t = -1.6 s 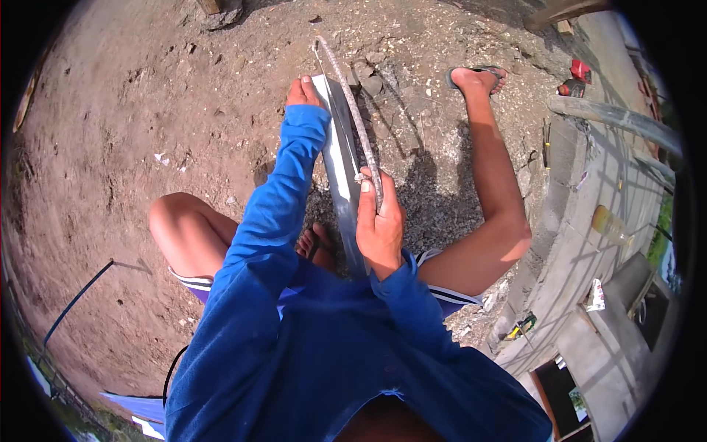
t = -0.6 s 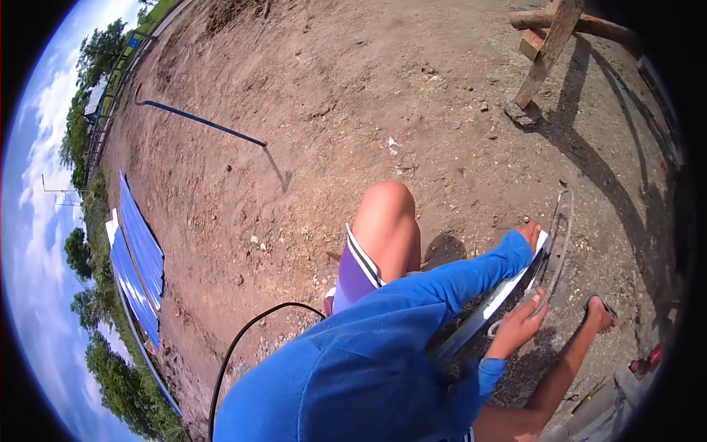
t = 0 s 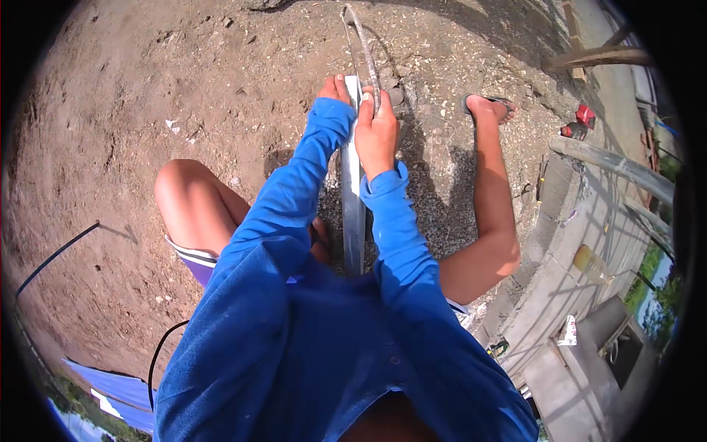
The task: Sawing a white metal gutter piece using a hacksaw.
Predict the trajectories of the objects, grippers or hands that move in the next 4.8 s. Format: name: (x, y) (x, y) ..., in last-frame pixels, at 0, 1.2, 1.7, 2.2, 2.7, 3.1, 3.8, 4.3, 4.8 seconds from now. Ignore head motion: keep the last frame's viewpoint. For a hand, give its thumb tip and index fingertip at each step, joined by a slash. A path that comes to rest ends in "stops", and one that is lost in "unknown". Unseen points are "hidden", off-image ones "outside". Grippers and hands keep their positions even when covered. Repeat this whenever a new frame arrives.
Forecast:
hacksaw with bent rebar frame: (369, 57) (387, 130) (383, 121) (372, 102) (373, 80) (386, 126) (370, 74) (365, 89) (366, 100)
left hand: (339, 77)/(340, 86) (329, 77)/(328, 87) (327, 77)/(325, 88) (325, 77)/(325, 86) (333, 78)/(331, 88) (328, 77)/(326, 88) (331, 83)/(330, 93) (323, 79)/(322, 88) (319, 80)/(319, 89)
right hand: (371, 98)/(370, 90) (388, 208)/(385, 195) (384, 193)/(380, 181) (372, 163)/(368, 154) (373, 130)/(370, 121) (388, 200)/(383, 188) (369, 114)/(367, 109) (365, 141)/(362, 133) (364, 159)/(361, 147)

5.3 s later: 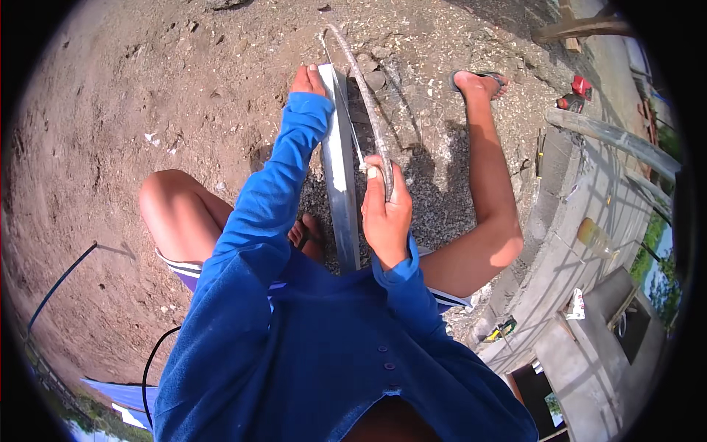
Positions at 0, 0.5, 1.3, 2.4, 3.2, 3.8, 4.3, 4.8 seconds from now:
hacksaw with bent rebar frame: (370, 105) (377, 121) (358, 57) (388, 128) (355, 71) (391, 135) (389, 128) (377, 110)
right hand: (372, 176)/(367, 165) (385, 203)/(377, 193) (364, 111)/(360, 106) (395, 208)/(385, 198) (361, 123)/(356, 117) (393, 208)/(384, 201) (394, 208)/(384, 201) (384, 181)/(374, 177)

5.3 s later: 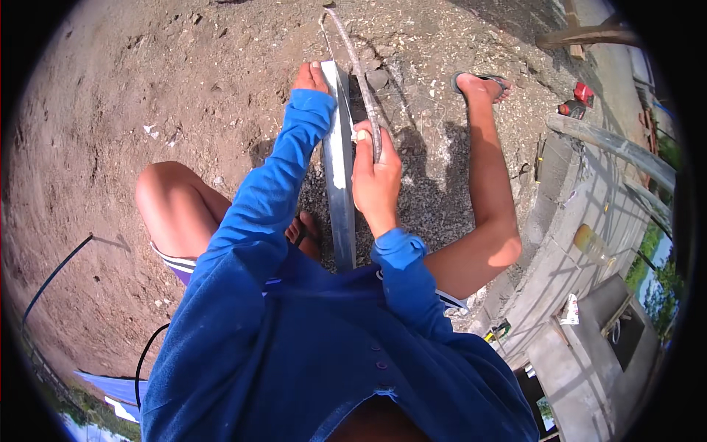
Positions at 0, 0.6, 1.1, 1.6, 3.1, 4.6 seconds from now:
hacksaw with bent rebar frame: (360, 75) (357, 40) (359, 57) (353, 76) (386, 123) (374, 100)
right hand: (360, 140)/(355, 136) (360, 83)/(357, 79) (361, 105)/(355, 104) (358, 135)/(349, 134) (392, 205)/(386, 196) (381, 177)/(374, 172)

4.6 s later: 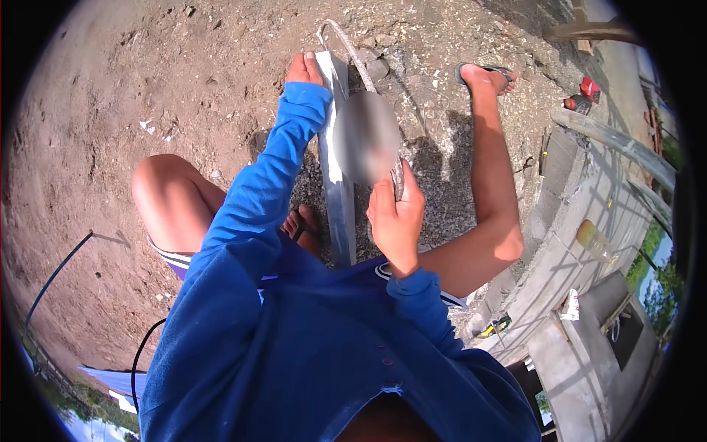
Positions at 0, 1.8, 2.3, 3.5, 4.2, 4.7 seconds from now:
hacksaw with bent rebar frame: (372, 93) (391, 112) (404, 113) (375, 69) (408, 84) (402, 77)
right hand: (379, 173)/(372, 167) (390, 168)/(380, 162) (413, 187)/(403, 180) (376, 108)/(367, 108) (422, 125)/(403, 121) (401, 158)/(399, 143)

